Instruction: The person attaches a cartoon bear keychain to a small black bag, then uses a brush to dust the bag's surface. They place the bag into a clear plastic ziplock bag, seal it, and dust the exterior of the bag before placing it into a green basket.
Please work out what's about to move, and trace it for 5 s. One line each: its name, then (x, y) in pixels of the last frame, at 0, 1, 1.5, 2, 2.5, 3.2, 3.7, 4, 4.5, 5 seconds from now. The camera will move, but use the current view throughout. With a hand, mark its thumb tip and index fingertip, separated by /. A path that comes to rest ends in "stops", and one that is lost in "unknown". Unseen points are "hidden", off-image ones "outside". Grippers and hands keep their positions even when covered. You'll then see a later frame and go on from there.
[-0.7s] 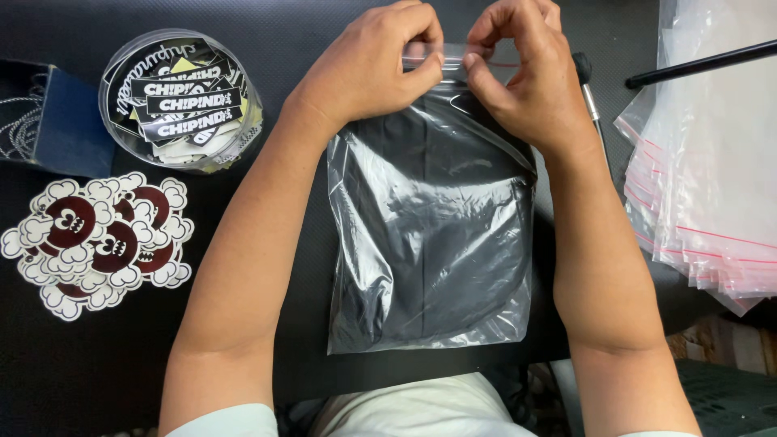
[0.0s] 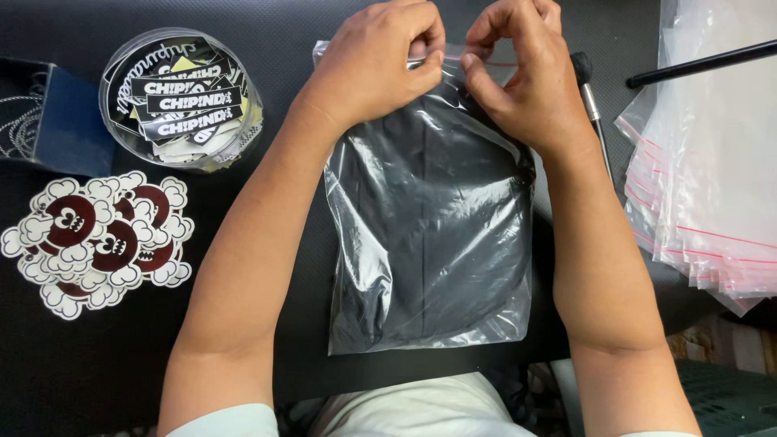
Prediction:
left hand: (431, 61)/(428, 58) (440, 62)/(435, 62) (438, 63)/(433, 63) (436, 62)/(433, 64) (435, 61)/(434, 62) (438, 62)/(432, 64) (428, 59)/(424, 63) (414, 59)/(420, 65) stops
right hand: (471, 60)/(479, 44) (476, 65)/(473, 26) (474, 62)/(474, 25) (488, 63)/(479, 16) (487, 57)/(482, 14) (477, 60)/(478, 19) stops

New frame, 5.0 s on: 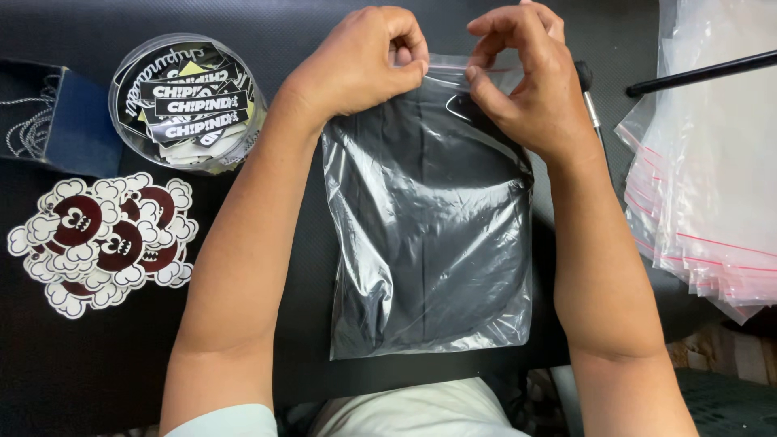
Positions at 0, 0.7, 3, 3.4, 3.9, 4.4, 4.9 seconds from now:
clear ziplock bag containing a black pouch and stickers: (429, 208) (430, 207) (585, 178) (440, 192) (433, 190) (477, 192) (712, 325)
right hand: (476, 72)/(478, 33) (477, 72)/(479, 34) (528, 120)/(488, 110) (520, 165)/(530, 156) (505, 171)/(525, 155) (587, 224)/(588, 184) outside

